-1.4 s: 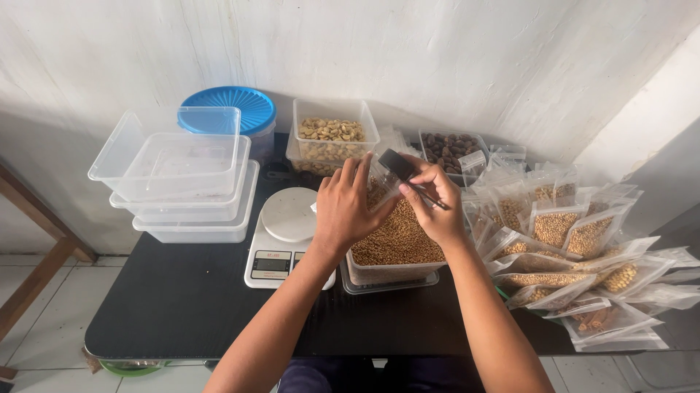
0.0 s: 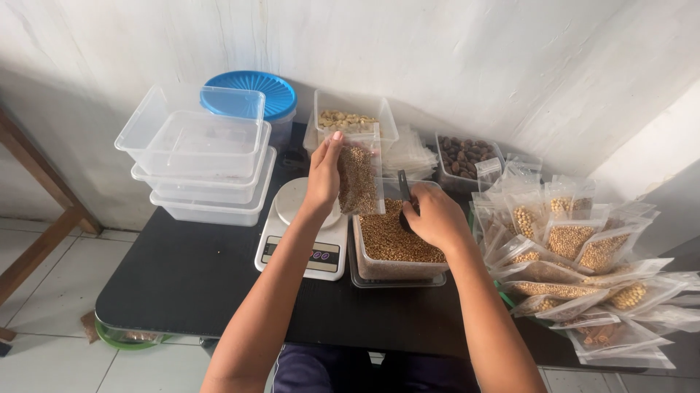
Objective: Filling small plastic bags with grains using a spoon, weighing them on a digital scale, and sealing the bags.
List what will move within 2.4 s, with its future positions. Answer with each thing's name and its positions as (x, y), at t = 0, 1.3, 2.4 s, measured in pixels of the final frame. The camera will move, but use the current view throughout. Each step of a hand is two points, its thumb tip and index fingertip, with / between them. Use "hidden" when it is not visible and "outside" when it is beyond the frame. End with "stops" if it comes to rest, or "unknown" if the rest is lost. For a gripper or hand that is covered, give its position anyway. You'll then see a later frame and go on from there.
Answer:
small clear plastic bag of grains: (360, 175) (394, 195) (373, 184)
left hand: (338, 134)/(347, 133) (374, 155)/(377, 171) (379, 153)/(365, 166)
right hand: (405, 204)/(411, 204) (416, 160)/(410, 167) (398, 153)/(394, 163)

